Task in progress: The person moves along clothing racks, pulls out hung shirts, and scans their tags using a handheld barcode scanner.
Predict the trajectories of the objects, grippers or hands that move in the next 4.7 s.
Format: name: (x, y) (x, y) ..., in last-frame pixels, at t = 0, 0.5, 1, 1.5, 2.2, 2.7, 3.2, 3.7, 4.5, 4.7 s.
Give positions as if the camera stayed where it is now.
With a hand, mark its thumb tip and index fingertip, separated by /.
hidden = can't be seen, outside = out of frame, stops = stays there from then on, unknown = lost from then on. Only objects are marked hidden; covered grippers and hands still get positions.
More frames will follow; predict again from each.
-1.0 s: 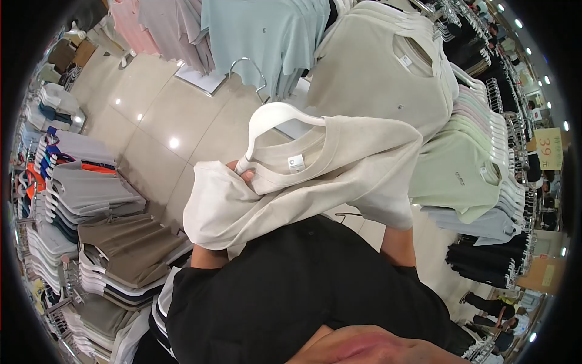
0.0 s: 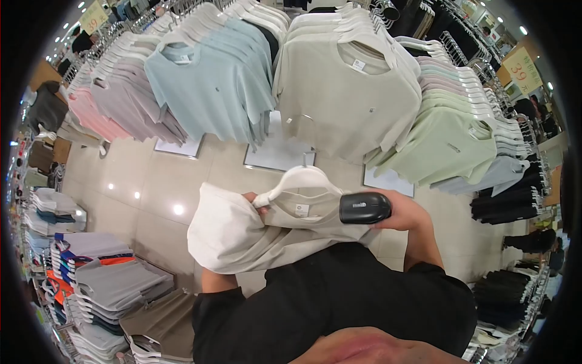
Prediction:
beige t-shirt on white hanger: (277, 232) (333, 155) (343, 114) (352, 104) (344, 104) (274, 89) stops
black handheld barcode scanner: (366, 208) (415, 155) (409, 102) (411, 93) (421, 129) (366, 131) (218, 143) (181, 146) (136, 101) (123, 92)
left hand: (258, 206)/(254, 199) (275, 144)/(257, 123) (312, 148)/(303, 139) (322, 141)/(326, 133) (322, 149)/(325, 146) (292, 159)/(297, 158) (184, 216)/(189, 215) (157, 230)/(160, 228) (121, 157)/(125, 154) (124, 157)/(129, 155)
right hand: (372, 229)/(360, 195) (411, 176)/(410, 146) (408, 119)/(406, 94) (409, 110)/(405, 91) (411, 138)/(414, 113) (357, 146)/(357, 136) (222, 161)/(220, 155) (184, 163)/(187, 158) (136, 113)/(138, 108) (121, 104)/(121, 91)

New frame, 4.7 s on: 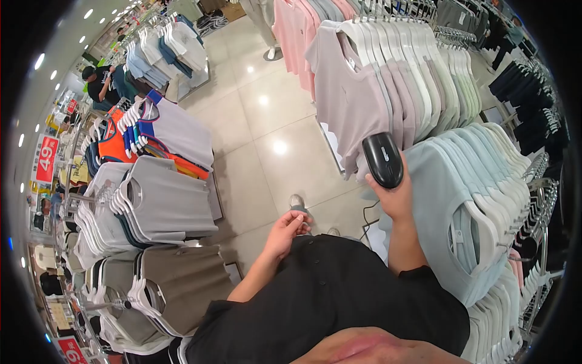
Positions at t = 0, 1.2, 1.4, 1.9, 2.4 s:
black handheld barcode scanner: (383, 161) (356, 69) (360, 78) (356, 120) (373, 159)
mauve t-shirt on white hanger: (347, 100) (338, 79) (339, 76) (332, 102) (299, 133)
left hand: (300, 215)/(306, 216) (271, 114)/(275, 117) (270, 114)/(274, 116) (254, 82)/(250, 66) (251, 88)/(251, 72)
right hand: (366, 177)/(382, 152) (339, 78)/(354, 73) (339, 88)/(357, 81) (337, 130)/(360, 106) (353, 179)/(373, 143)

